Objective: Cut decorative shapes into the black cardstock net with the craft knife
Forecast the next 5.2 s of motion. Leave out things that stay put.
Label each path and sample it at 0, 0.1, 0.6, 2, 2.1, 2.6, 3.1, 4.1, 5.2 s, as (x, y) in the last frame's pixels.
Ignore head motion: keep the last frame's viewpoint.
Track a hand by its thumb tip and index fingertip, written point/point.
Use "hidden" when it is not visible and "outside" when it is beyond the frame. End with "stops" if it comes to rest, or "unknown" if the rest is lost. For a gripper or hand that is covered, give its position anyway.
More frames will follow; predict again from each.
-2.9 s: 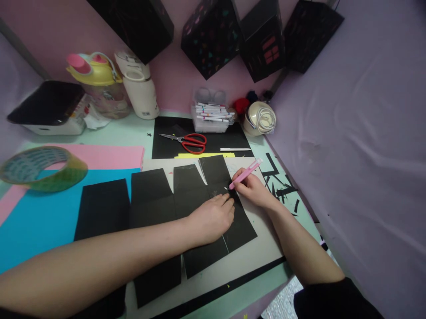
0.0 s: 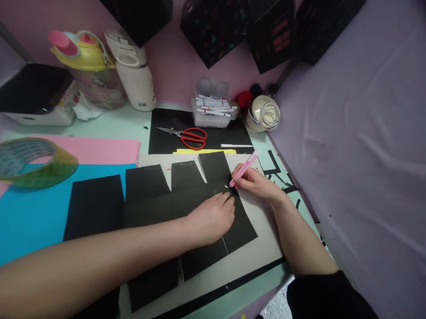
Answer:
right hand: (233, 180)/(234, 183) (233, 180)/(234, 184) (233, 180)/(233, 182) (234, 178)/(235, 179) (234, 179)/(235, 179) (234, 181)/(234, 181) (233, 179)/(234, 179) (232, 178)/(236, 178) (231, 175)/(236, 174)

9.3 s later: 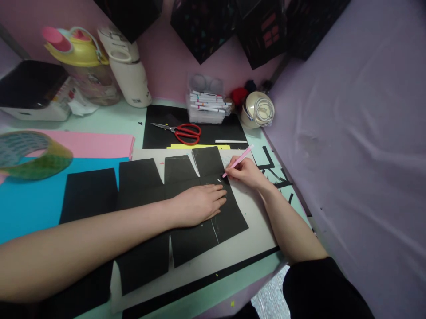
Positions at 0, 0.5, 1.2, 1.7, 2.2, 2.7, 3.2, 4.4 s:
pink craft knife: (238, 161) (241, 166) (242, 168) (243, 168) (241, 169) (242, 190) (242, 191) (252, 182)
right hand: (225, 170)/(230, 171) (226, 173)/(225, 172) (227, 176)/(225, 176) (228, 174)/(226, 177) (226, 173)/(225, 174) (226, 180)/(227, 185) (227, 180)/(229, 187) (233, 175)/(234, 176)

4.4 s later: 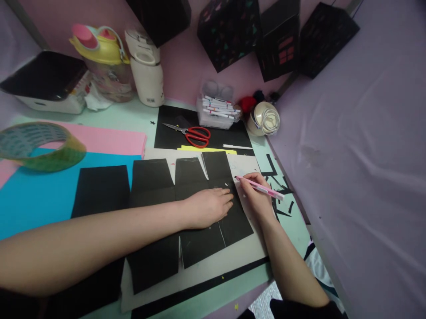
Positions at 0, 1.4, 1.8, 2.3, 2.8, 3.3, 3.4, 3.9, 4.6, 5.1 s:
pink craft knife: (260, 188) (248, 172) (246, 170) (247, 170) (247, 172) (248, 170) (248, 170) (246, 168) (248, 169) (251, 175)

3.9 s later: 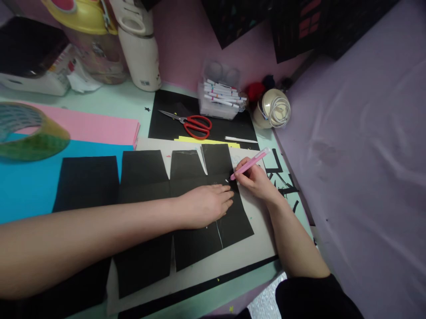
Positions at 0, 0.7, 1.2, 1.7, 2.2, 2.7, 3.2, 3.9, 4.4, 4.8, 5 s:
pink craft knife: (250, 164) (252, 165) (255, 172) (256, 172) (256, 175) (256, 176) (257, 177) (255, 181) (255, 193) stops
right hand: (235, 174)/(236, 173) (235, 173)/(240, 174) (235, 177)/(235, 176) (237, 176)/(236, 177) (236, 176)/(236, 177) (238, 176)/(236, 179) (238, 175)/(237, 179) (237, 178)/(235, 181) (240, 183)/(237, 185) (239, 183)/(237, 189) (240, 183)/(238, 190)

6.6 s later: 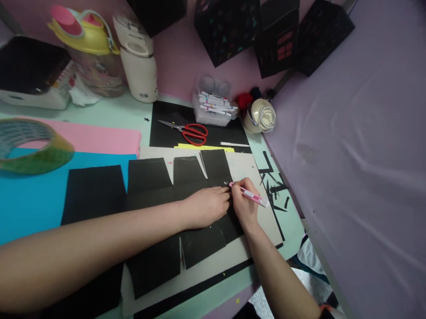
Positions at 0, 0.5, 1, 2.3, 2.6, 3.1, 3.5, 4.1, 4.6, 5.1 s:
pink craft knife: (248, 193) (251, 193) (250, 192) (253, 176) (253, 171) stops
left hand: (227, 212)/(224, 208) (228, 211)/(226, 206) (228, 211)/(225, 207) (228, 212)/(231, 204) stops
right hand: (236, 184)/(238, 192) (238, 183)/(237, 190) (237, 182)/(236, 190) (238, 176)/(239, 177) stops

